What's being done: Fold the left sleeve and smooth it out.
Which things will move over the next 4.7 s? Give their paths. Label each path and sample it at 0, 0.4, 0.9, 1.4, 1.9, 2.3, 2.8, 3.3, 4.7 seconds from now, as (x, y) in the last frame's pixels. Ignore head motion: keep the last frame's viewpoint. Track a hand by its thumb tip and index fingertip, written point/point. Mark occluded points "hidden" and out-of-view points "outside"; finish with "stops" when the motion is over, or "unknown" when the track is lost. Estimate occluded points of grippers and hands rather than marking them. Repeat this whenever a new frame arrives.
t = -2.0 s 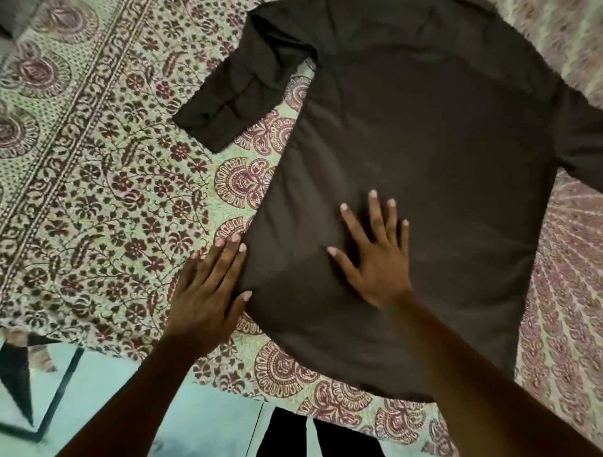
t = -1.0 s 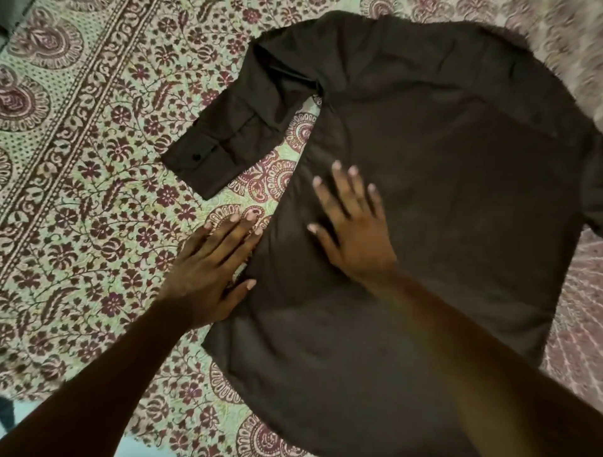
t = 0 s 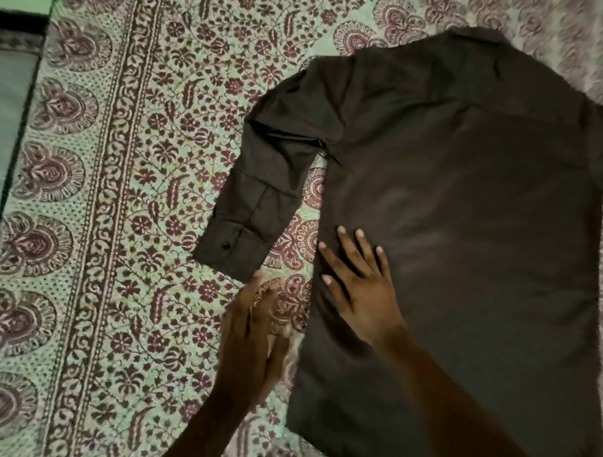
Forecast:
dark brown long-sleeved shirt: (448, 264) (441, 263) (421, 228) (369, 199) (378, 200) (382, 208) (440, 229) (446, 239) (454, 228)
left hand: (283, 319)/(272, 285) (220, 228)/(208, 227) (31, 119)/(7, 119) outside/(4, 112) (57, 155)/(51, 118) (87, 142)/(79, 107) (233, 128)/(222, 112) (368, 61)/(366, 42) (378, 116)/(378, 76)
right hand: (328, 274)/(325, 242) (300, 209)/(311, 199) (199, 161)/(225, 163) (128, 162)/(123, 166) (206, 111)/(266, 99) (157, 113)/(179, 81) (323, 121)/(341, 105) (381, 152)/(399, 132) (390, 155)/(403, 131)

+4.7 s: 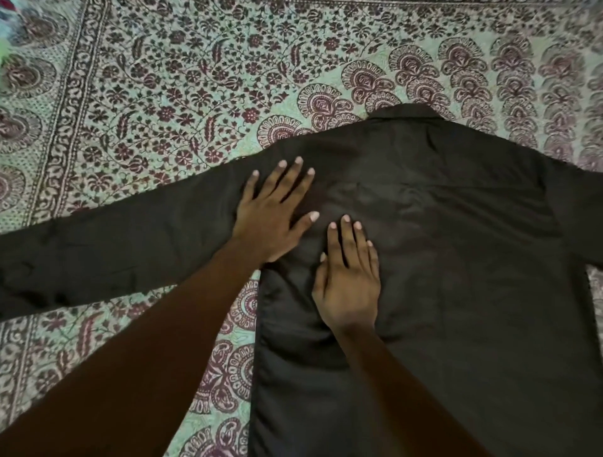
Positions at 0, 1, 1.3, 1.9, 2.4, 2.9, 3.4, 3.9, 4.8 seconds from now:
dark brown long-sleeved shirt: (424, 316) (372, 335) (318, 327) (230, 306) (145, 298) (89, 289) (48, 305) (95, 357) (305, 349)
left hand: (312, 212)/(306, 170) (86, 261)/(57, 226) (38, 279)/(14, 253) outside outside outside outside (4, 319)/outside (41, 288)/(25, 250)
right hand: (330, 255)/(341, 224) (213, 230)/(273, 190) (106, 276)/(143, 215) (60, 263)/(76, 218) outside outside outside outside (99, 221)/(104, 207)

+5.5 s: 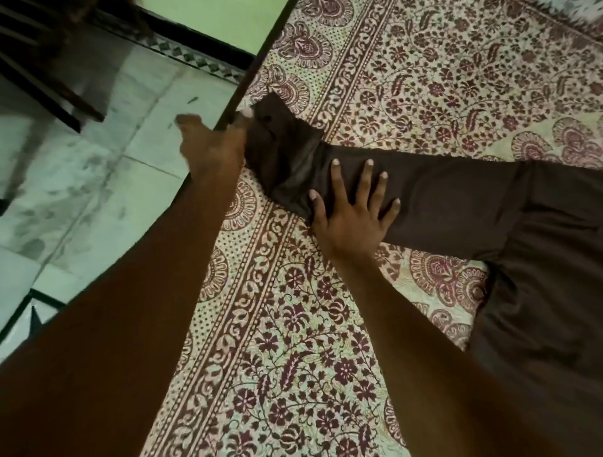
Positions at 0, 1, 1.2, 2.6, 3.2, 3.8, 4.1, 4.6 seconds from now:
dark brown long-sleeved shirt: (551, 316) (524, 299) (524, 302) outside (600, 365) outside outside outside
left hand: (249, 107)/(206, 120) (193, 164)/(191, 159) (208, 152)/(185, 135) (529, 251)/(541, 205) (546, 269)/(567, 223) (565, 281)/(593, 238) (573, 283)/(600, 238) outside
right hand: (316, 192)/(339, 164) (247, 203)/(264, 160) (259, 198)/(294, 159) outside outside outside outside outside

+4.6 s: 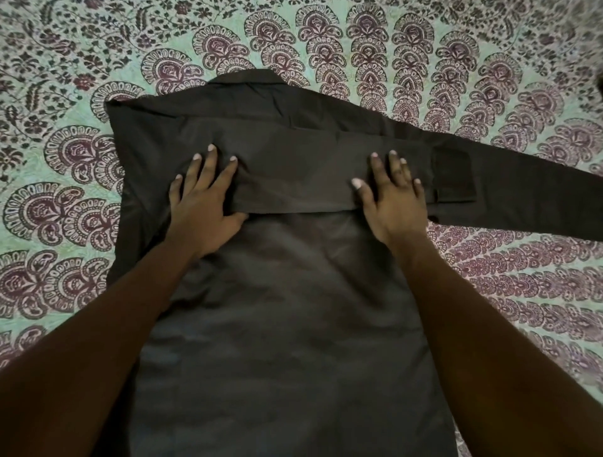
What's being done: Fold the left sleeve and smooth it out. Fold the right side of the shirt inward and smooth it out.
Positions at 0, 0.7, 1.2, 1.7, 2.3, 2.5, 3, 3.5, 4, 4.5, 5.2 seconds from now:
dark brown long-sleeved shirt: (283, 269) (286, 272) (274, 308) (250, 362) (233, 411) (231, 415) (260, 379) (248, 376) (260, 350) (266, 328) (276, 303)
left hand: (247, 210)/(232, 158) (163, 298)/(136, 255) outside/(115, 452) outside outside outside outside outside outside (171, 456)/(151, 386) (167, 365)/(142, 302)
right hand: (357, 181)/(376, 156) (235, 215)/(237, 175) (162, 326)/(180, 290) outside outside outside outside (163, 438)/(158, 367) (186, 353)/(196, 291) (154, 291)/(158, 248) (209, 227)/(212, 208)

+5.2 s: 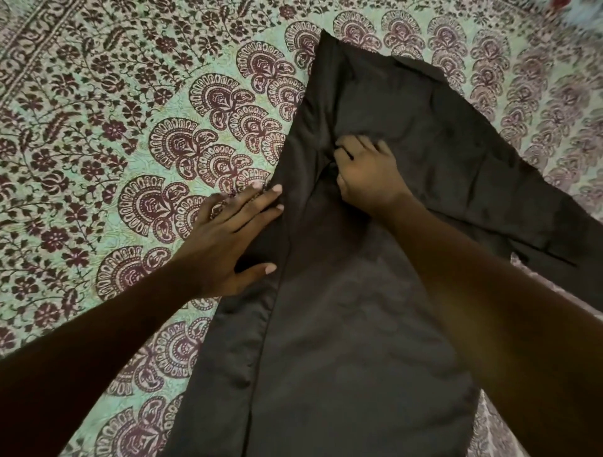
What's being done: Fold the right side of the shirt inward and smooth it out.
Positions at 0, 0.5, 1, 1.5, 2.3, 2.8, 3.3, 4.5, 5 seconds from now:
dark brown long-sleeved shirt: (377, 259) (381, 248) (380, 232) (377, 227) (377, 224) (377, 221) (374, 250) (351, 313) (353, 320)
left hand: (275, 262)/(277, 204) (284, 255)/(288, 193) (282, 253)/(286, 193) (281, 253)/(286, 192) (281, 252)/(286, 194) (280, 253)/(286, 193) (282, 257)/(285, 198) outside/(193, 449) outside/(196, 417)
right hand: (343, 173)/(347, 161) (309, 157)/(310, 128) (320, 105)/(327, 74) (339, 91)/(375, 99) (343, 72)/(362, 68) (312, 125)/(327, 89) (313, 160)/(329, 130) (227, 414)/(233, 361) outside/(247, 416)

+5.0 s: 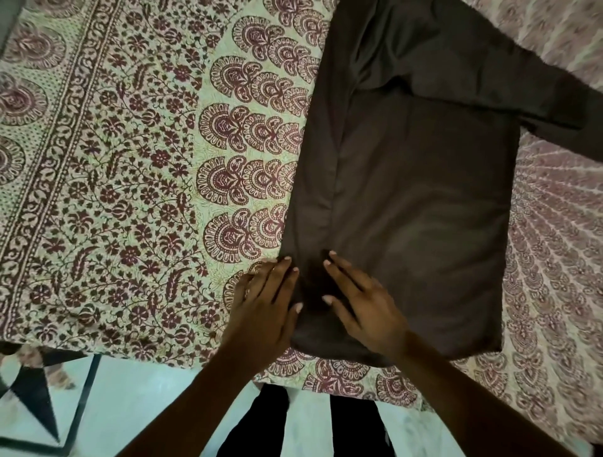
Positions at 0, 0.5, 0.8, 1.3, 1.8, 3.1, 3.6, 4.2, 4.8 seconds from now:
dark brown long-sleeved shirt: (400, 165) (417, 154) (420, 143) (398, 146) (477, 122) (419, 167) (412, 164) (410, 163) (409, 155)
left hand: (294, 300)/(291, 269) (409, 168)/(412, 123) (449, 137)/(448, 68) (441, 140)/(439, 77) (502, 18)/(485, 43) (317, 244)/(317, 197) (320, 304)/(318, 220) (321, 295)/(309, 200) (319, 295)/(310, 200)
right hand: (327, 292)/(329, 260) (471, 162)/(468, 152) (546, 120)/(548, 116) (566, 107)/(578, 115) outside (349, 283)/(346, 276) (340, 297)/(339, 268) (339, 214)/(335, 177) (343, 161)/(337, 127)

